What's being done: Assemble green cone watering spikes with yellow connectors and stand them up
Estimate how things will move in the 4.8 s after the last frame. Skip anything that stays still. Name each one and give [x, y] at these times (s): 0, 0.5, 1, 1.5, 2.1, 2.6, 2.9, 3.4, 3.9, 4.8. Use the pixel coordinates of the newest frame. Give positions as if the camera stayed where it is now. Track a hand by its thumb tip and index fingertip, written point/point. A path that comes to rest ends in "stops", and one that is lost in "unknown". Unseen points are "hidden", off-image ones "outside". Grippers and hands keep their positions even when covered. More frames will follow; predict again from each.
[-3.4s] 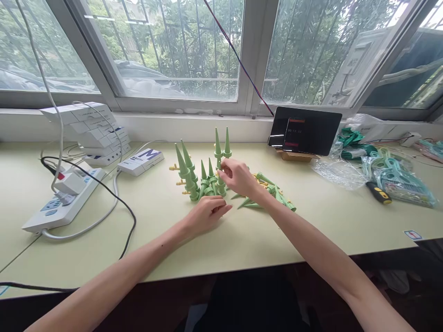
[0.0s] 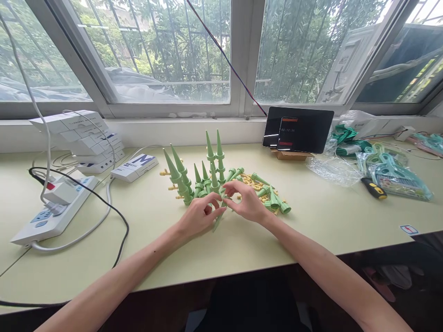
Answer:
right hand: [226, 200]/[222, 189] [223, 203]/[220, 194] [229, 193]/[225, 189] [252, 177]/[246, 180] [251, 175]/[245, 172] [243, 167]/[239, 163] [242, 170]/[232, 169] [245, 173]/[234, 176] [245, 172]/[238, 172] [256, 178]/[258, 178]

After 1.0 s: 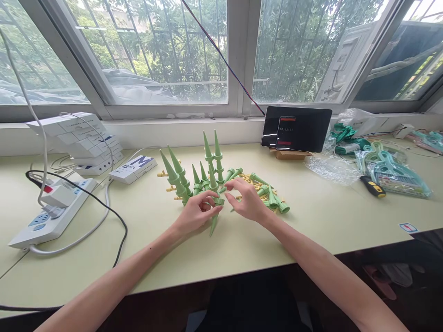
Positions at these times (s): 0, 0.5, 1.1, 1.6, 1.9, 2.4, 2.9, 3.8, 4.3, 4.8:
small yellow connector: hidden hidden hidden hidden hidden hidden hidden [257, 177] [259, 169] [230, 187]
right hand: [228, 194]/[223, 189] [251, 177]/[245, 180] [250, 175]/[244, 172] [242, 167]/[237, 164] [241, 170]/[231, 169] [244, 173]/[233, 176] [244, 172]/[236, 172] [256, 178]/[257, 178] [259, 168]/[258, 170] [231, 186]/[233, 193]

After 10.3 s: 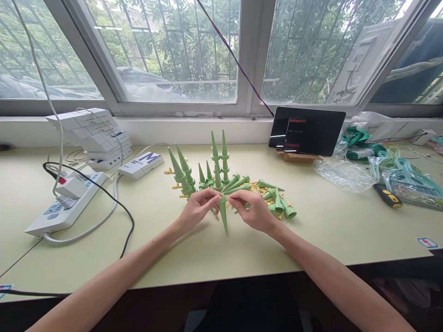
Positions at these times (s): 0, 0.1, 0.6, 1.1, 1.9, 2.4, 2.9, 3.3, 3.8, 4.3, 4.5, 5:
left hand: [221, 199]/[222, 201] [222, 201]/[222, 202] [219, 199]/[223, 200] [220, 199]/[223, 200] [219, 197]/[221, 199] [221, 200]/[221, 198] [222, 199]/[223, 196] [222, 198]/[223, 191] stops

